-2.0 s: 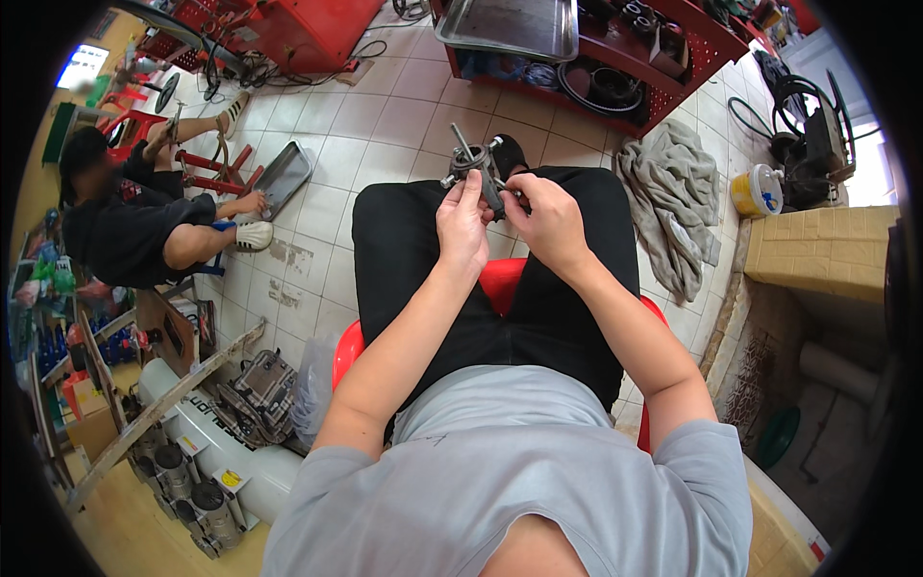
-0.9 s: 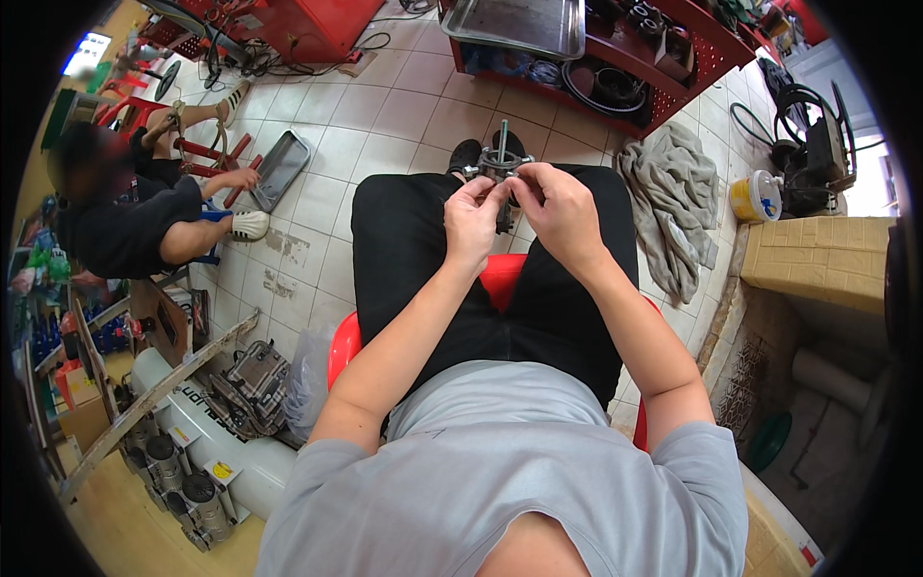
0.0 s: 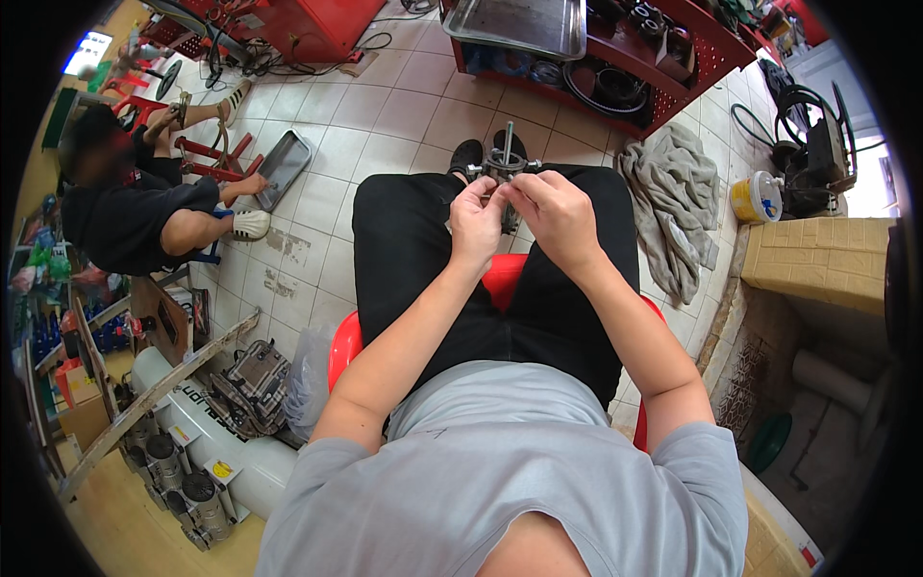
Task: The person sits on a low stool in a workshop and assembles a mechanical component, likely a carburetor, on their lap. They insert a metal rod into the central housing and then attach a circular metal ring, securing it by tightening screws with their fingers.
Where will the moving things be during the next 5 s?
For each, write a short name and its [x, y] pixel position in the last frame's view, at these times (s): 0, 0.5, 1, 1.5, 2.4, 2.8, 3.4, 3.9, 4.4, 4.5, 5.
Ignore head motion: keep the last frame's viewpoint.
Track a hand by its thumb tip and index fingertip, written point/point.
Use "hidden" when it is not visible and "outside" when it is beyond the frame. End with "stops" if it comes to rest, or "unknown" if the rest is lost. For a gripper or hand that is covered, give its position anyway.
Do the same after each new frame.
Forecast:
metal assembly with ring, bolts and central rod: [502, 169] [506, 172] [502, 170] [501, 170] [494, 155] [492, 155] [492, 152] [484, 149] [489, 152] stops
left hand: [506, 185]/[510, 187] [510, 188]/[515, 189] [505, 185]/[510, 186] [506, 186]/[509, 191] [495, 177]/[493, 174] [495, 178]/[491, 173] [496, 180]/[491, 177] [491, 176]/[485, 174] [497, 178]/[489, 173] stops
right hand: [510, 193]/[521, 185] [511, 188]/[539, 196] [509, 196]/[519, 185] [518, 197]/[531, 190] [510, 192]/[532, 201] [509, 189]/[516, 209] [513, 185]/[527, 199] [504, 197]/[524, 191] [509, 200]/[529, 197] stops

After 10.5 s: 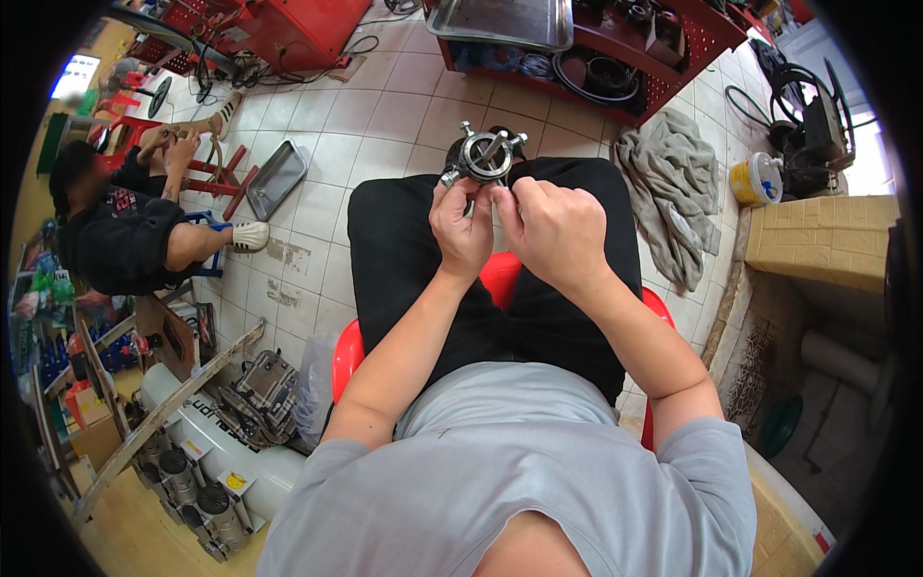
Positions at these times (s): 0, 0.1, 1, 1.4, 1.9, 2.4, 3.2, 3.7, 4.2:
metal assembly with ring, bolts and central rod: [486, 157] [486, 157] [486, 158] [486, 158] [486, 159] [488, 160] [482, 158] [475, 156] [461, 152]
small silver bolt: [503, 183] [504, 187] [504, 184] [504, 188] [505, 188] [503, 188] [502, 187] [495, 180] [480, 168]
left hand: [489, 188]/[483, 179] [490, 189]/[484, 180] [491, 187]/[485, 180] [488, 188]/[484, 181] [489, 190]/[485, 181] [489, 191]/[486, 182] [485, 186]/[479, 179] [485, 180]/[478, 182] [475, 174]/[471, 179]
right hand: [502, 200]/[525, 197] [501, 192]/[525, 199] [502, 200]/[522, 196] [504, 202]/[525, 204] [502, 193]/[526, 199] [498, 196]/[526, 215] [498, 194]/[516, 202] [492, 196]/[503, 175] [483, 213]/[492, 162]

